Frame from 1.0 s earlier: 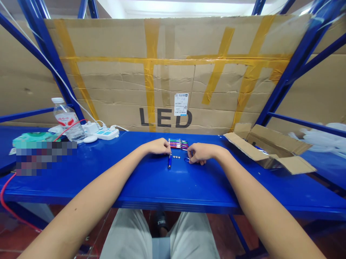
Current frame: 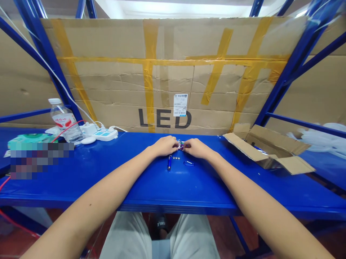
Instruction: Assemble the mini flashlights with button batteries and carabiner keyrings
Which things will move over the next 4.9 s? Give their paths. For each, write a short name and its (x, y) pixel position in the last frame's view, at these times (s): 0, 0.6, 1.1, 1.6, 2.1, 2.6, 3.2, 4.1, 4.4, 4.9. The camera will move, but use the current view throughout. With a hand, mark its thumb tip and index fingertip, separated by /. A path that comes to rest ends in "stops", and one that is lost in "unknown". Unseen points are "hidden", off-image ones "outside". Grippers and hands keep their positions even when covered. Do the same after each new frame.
red mini flashlight body: (179, 147) (178, 145) (178, 143) (178, 143) (177, 145) (174, 147) stops
left hand: (178, 148)/(176, 150) (178, 143)/(177, 143) (178, 142)/(180, 144) (177, 141)/(175, 146) (176, 145)/(174, 148) (172, 150)/(173, 151) (172, 146)/(172, 147) (176, 152)/(175, 150) (176, 155)/(175, 152) (176, 156)/(175, 151)
right hand: (185, 150)/(184, 152) (182, 144)/(183, 146) (183, 145)/(179, 147) (184, 144)/(178, 143) (184, 146)/(181, 148) (184, 151)/(183, 153) (180, 145)/(180, 147) (181, 148)/(180, 150) stops

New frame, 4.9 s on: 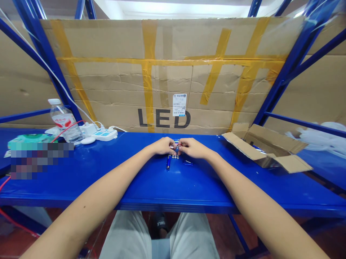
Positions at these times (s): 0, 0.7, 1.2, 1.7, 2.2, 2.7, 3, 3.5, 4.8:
red mini flashlight body: (172, 147) (162, 153) (154, 157) (159, 158) (163, 162) (165, 163) stops
red carabiner keyring with cap: hidden (183, 145) (183, 146) (183, 146) (183, 146) (182, 145) (183, 145) (180, 144) (188, 150)
left hand: (175, 155)/(174, 151) (164, 143)/(167, 144) (161, 155)/(162, 154) (161, 156)/(161, 154) (162, 157)/(164, 156) (167, 160)/(165, 157) (166, 158)/(166, 157) (179, 144)/(177, 142) (165, 145)/(167, 146)
right hand: (180, 149)/(179, 150) (183, 142)/(183, 144) (183, 144)/(183, 146) (184, 146)/(184, 148) (182, 146)/(183, 148) (182, 147)/(183, 149) (182, 146)/(183, 149) (176, 143)/(178, 146) (191, 153)/(189, 153)

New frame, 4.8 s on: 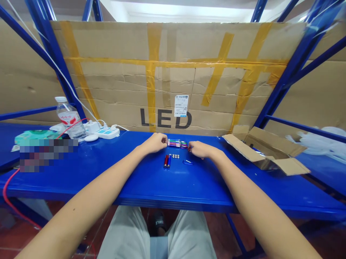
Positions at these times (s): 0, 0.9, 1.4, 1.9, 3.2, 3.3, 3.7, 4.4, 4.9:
red carabiner keyring with cap: (189, 150) (189, 157) stops
purple mini flashlight body: (174, 145) (174, 145) (174, 145) (174, 145) (176, 146) (176, 146) (177, 139) (177, 142) (173, 146)
left hand: (166, 145)/(167, 145) (161, 148)/(163, 150) (162, 150)/(163, 152) (165, 152)/(166, 154) (175, 148)/(173, 148) (174, 148)/(173, 148) (178, 139)/(181, 138) (177, 141)/(177, 143) (171, 149)/(172, 150)
right hand: (191, 153)/(189, 153) (190, 157)/(188, 157) (189, 154)/(187, 156) (188, 153)/(187, 155) (184, 149)/(182, 151) (185, 148)/(182, 150) (180, 140)/(177, 138) (181, 144)/(184, 147) (183, 147)/(185, 150)

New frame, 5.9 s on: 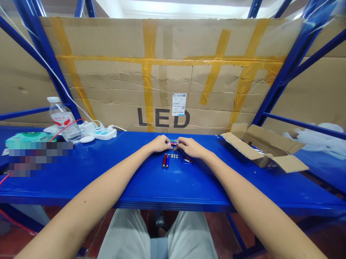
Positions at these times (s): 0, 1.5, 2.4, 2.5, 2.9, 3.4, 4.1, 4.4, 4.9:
purple mini flashlight body: (170, 145) (171, 145) (172, 146) (172, 146) (163, 150) (151, 154) (160, 161) stops
left hand: (172, 148)/(170, 149) (174, 150)/(173, 149) (175, 152)/(174, 151) (176, 152)/(173, 151) (167, 141)/(166, 141) (159, 151)/(160, 151) (164, 156)/(162, 156) stops

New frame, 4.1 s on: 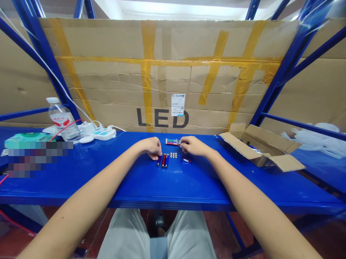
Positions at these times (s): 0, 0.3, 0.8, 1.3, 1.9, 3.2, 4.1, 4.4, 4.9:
purple carabiner keyring with cap: (183, 149) (183, 150) (183, 150) (180, 147) (180, 142) (187, 150) (187, 152) stops
left hand: (163, 156)/(161, 155) (164, 157)/(162, 156) (165, 157)/(163, 156) (177, 143)/(179, 142) (171, 139)/(173, 138) (159, 148)/(162, 149) (161, 151)/(157, 148) (159, 149)/(157, 150) (159, 151)/(159, 152)
right hand: (181, 145)/(182, 148) (180, 145)/(182, 149) (180, 145)/(182, 149) (176, 144)/(178, 149) (177, 138)/(178, 136) (188, 150)/(190, 153) stops

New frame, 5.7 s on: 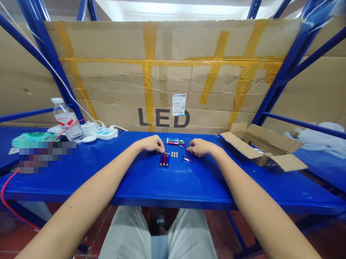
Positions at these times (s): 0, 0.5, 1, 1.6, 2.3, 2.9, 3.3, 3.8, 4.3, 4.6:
pink-red mini flashlight: (173, 143) (173, 143) (173, 143) (176, 145) (179, 138) (178, 141) (177, 140) (177, 140) (175, 143) (172, 143)
left hand: (164, 152)/(164, 153) (166, 145)/(161, 148) (168, 140)/(167, 142) (175, 146)/(173, 147) (181, 139)/(182, 139) (180, 141)/(178, 144) (179, 140)/(176, 144) (178, 140)/(177, 144) (172, 147)/(173, 149) (169, 145)/(172, 145)
right hand: (187, 151)/(192, 153) (191, 153)/(189, 154) (188, 152)/(189, 154) (186, 145)/(186, 147) (180, 141)/(182, 140) (180, 142)/(181, 145) (180, 141)/(179, 143) (181, 139)/(178, 140) (181, 144)/(181, 146) (182, 141)/(182, 144)

